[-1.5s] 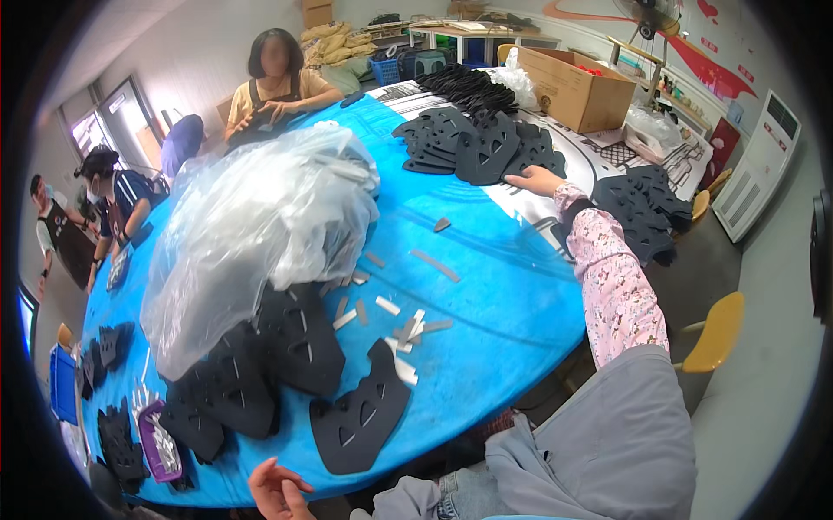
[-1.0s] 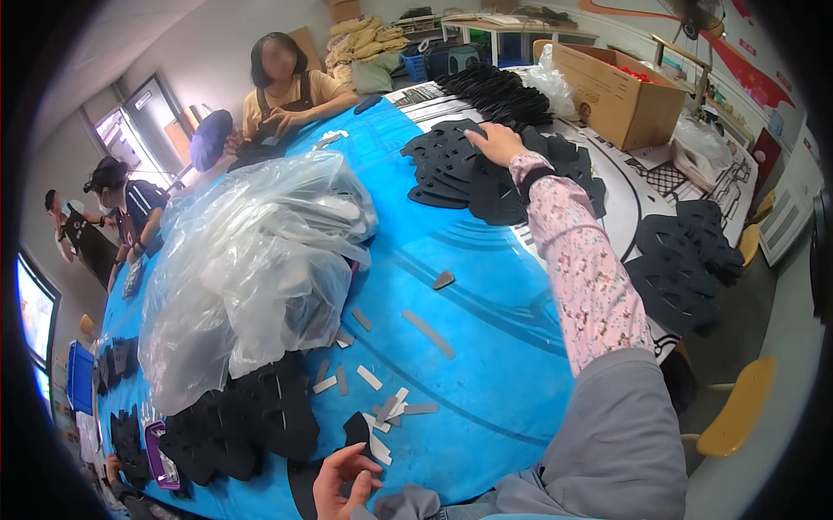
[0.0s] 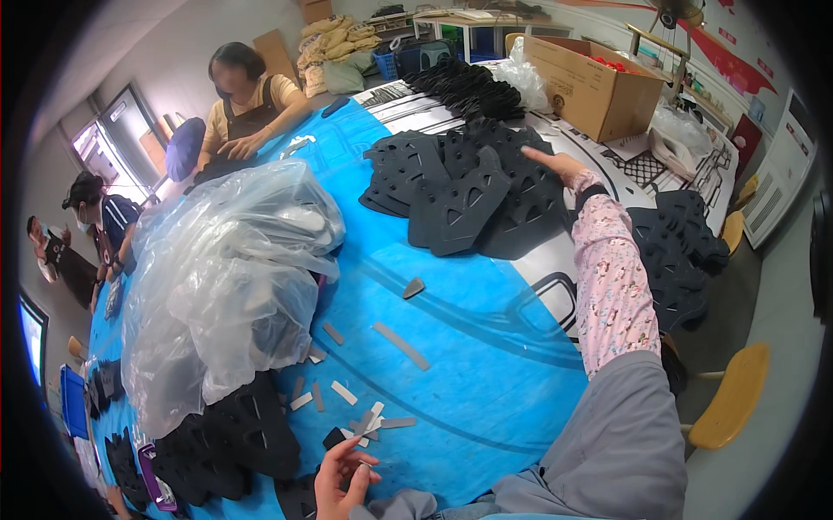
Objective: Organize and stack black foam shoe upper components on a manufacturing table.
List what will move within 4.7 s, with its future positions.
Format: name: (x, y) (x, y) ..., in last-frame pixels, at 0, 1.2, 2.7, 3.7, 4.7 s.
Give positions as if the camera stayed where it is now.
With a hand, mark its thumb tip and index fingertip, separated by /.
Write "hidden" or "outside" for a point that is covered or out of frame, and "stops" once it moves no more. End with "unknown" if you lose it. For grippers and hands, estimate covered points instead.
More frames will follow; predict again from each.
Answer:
fanned bundle of black foam shoe uppers: (488, 203) (505, 315) (520, 362) (506, 367) (435, 439)
left hand: (364, 465)/(356, 437) (433, 321)/(389, 243) (479, 389)/(468, 323) (453, 431)/(458, 337) (392, 489)/(387, 464)
right hand: (524, 150)/(534, 168) (577, 306)/(572, 282) (575, 355)/(576, 335) (590, 306)/(548, 302) (413, 158)/(414, 167)

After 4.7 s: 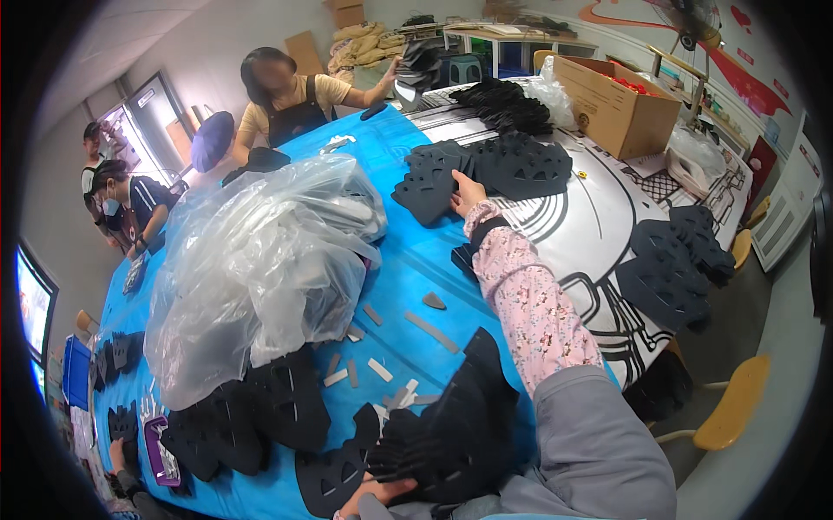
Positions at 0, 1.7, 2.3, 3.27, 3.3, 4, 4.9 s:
fanned bundle of black foam shoe uppers: (453, 429) (463, 416) (489, 376) (462, 371) (462, 371) (506, 382) (502, 401)
small batch of black foam shoe uppers: (429, 182) (475, 177) (490, 298) hidden hidden hidden hidden
left hand: (410, 472)/(405, 450) (423, 472)/(419, 436) (450, 444)/(430, 397) (457, 419)/(409, 388) (462, 422)/(413, 388) (469, 454)/(446, 395) (458, 471)/(419, 391)
right hand: (449, 164)/(449, 173) (493, 196)/(494, 198) (539, 377)/(524, 358) (482, 434)/(449, 449) (481, 434)/(449, 450) (618, 356)/(574, 329) (523, 252)/(484, 278)

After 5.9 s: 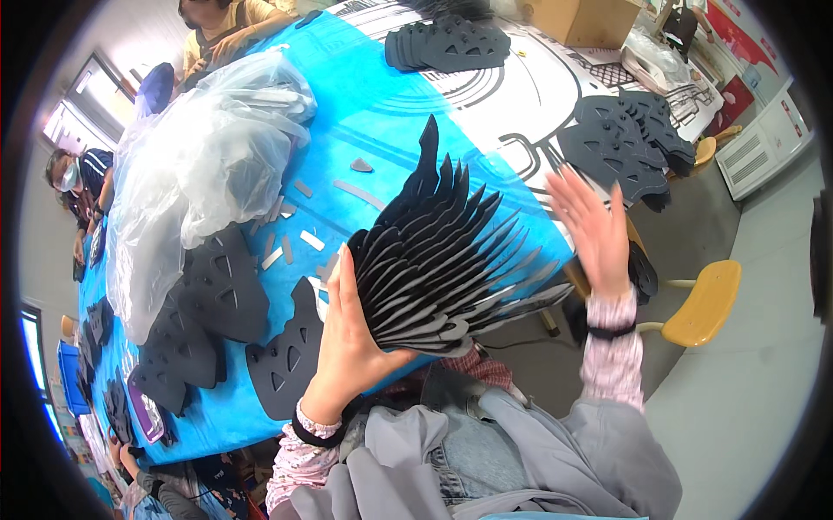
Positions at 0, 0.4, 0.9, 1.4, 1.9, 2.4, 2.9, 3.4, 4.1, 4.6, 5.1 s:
fanned bundle of black foam shoe uppers: (432, 260) (436, 259) (443, 263) (443, 258) (434, 261) (429, 257) (438, 258) (439, 261) (438, 260) (440, 263) (408, 216)
left hand: (415, 342)/(345, 247) (413, 339)/(350, 246) (419, 349)/(374, 250) (416, 344)/(358, 244) (403, 334)/(346, 241) (393, 330)/(344, 241) (403, 330)/(345, 241) (406, 331)/(346, 243) (407, 330)/(337, 246) (405, 325)/(339, 242) (373, 282)/(327, 228)
right hand: (616, 186)/(562, 171) (592, 174)/(553, 157) (439, 149)/(428, 138) (441, 144)/(435, 170) (604, 133)/(547, 138) (608, 279)/(564, 302) (594, 262)/(558, 278) (572, 255)/(537, 257) (548, 203)/(509, 206) (534, 342)/(525, 239) (562, 308)/(551, 268)

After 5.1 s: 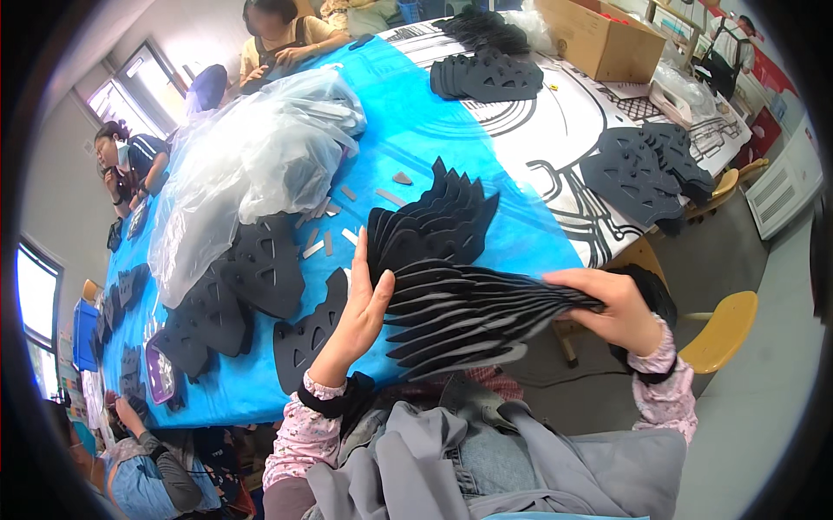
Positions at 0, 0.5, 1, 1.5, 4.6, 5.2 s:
fanned bundle of black foam shoe uppers: (432, 224) (474, 268) (486, 285) (458, 281) stops
overlapping pile of black foam shoe uppers: (487, 77) (487, 77) (487, 77) (487, 77) (426, 74) (427, 91)
aligned stack of black foam shoe uppers: (479, 312) (453, 91) (392, 187) (374, 187) stops
left hand: (396, 276)/(362, 229) (422, 312)/(428, 258) (439, 330)/(447, 279) (421, 328)/(423, 286) (408, 324)/(406, 301) (414, 319)/(411, 297)
right hand: (563, 315)/(553, 276) (602, 126)/(590, 88) (447, 166)/(445, 159) (423, 162)/(421, 158) (445, 59)/(451, 53) (445, 76)/(444, 77)

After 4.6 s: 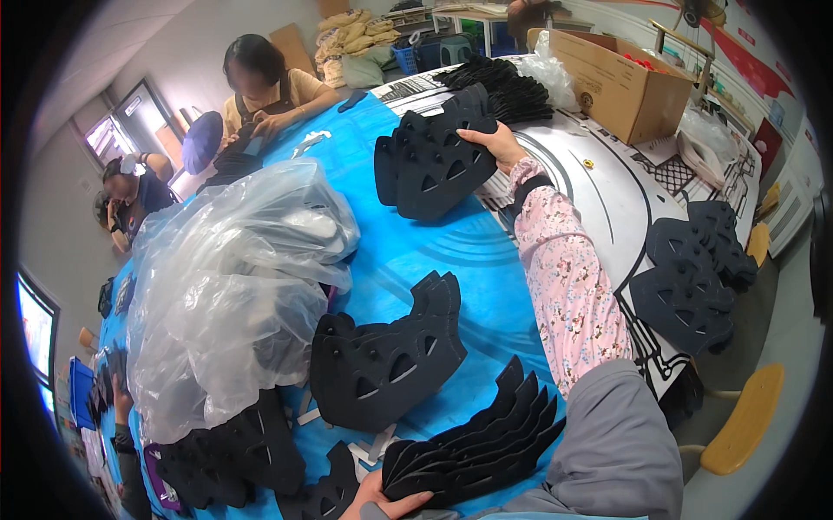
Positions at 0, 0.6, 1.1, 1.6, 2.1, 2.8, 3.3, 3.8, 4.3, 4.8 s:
fanned bundle of black foam shoe uppers: (475, 448) (481, 445) (483, 439) (498, 475) (512, 486) (526, 467) (498, 454) (497, 446) (509, 440) (513, 426)
overlapping pile of black foam shoe uppers: (436, 159) (438, 180) (464, 44) (526, 355) hidden hidden hidden hidden hidden hidden
single black foam shoe upper: hidden hidden (435, 158) (435, 158) (435, 158) (435, 158) (432, 150) (435, 138) (606, 135) (496, 476)
left hand: (432, 496)/(427, 464) (438, 490)/(432, 459) (441, 485)/(435, 454) (444, 503)/(449, 476) (457, 493)/(380, 441) (453, 505)/(449, 459) (449, 505)/(429, 463) (456, 502)/(429, 448) (454, 477)/(422, 420) (439, 458)/(412, 393)
right hand: (458, 133)/(463, 122) (458, 155)/(457, 153) (527, 15)/(524, 8) (603, 383)/(608, 347) (617, 377)/(514, 430) (479, 200)/(470, 206) (429, 184)/(432, 173) (456, 134)/(452, 134) (594, 70)/(581, 40) (481, 498)/(460, 490)

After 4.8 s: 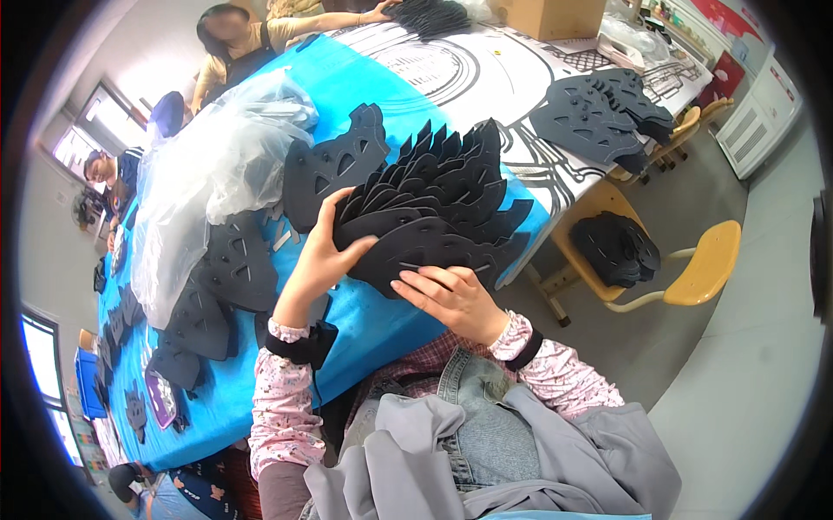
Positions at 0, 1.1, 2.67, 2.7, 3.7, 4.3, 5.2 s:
fanned bundle of black foam shoe uppers: (432, 208) (426, 228) (404, 233) (404, 230) (406, 237) (403, 238) hidden
left hand: (376, 241)/(350, 184) (387, 297)/(332, 211) (393, 297)/(343, 210) (391, 297)/(343, 212) (390, 311)/(346, 217) (382, 314)/(340, 234) unknown
right hand: (426, 300)/(401, 282) (501, 132)/(457, 140) (452, 136)/(414, 157) (453, 135)/(416, 155) (507, 202)/(464, 193) (552, 252)/(512, 237) (536, 228)/(516, 250)

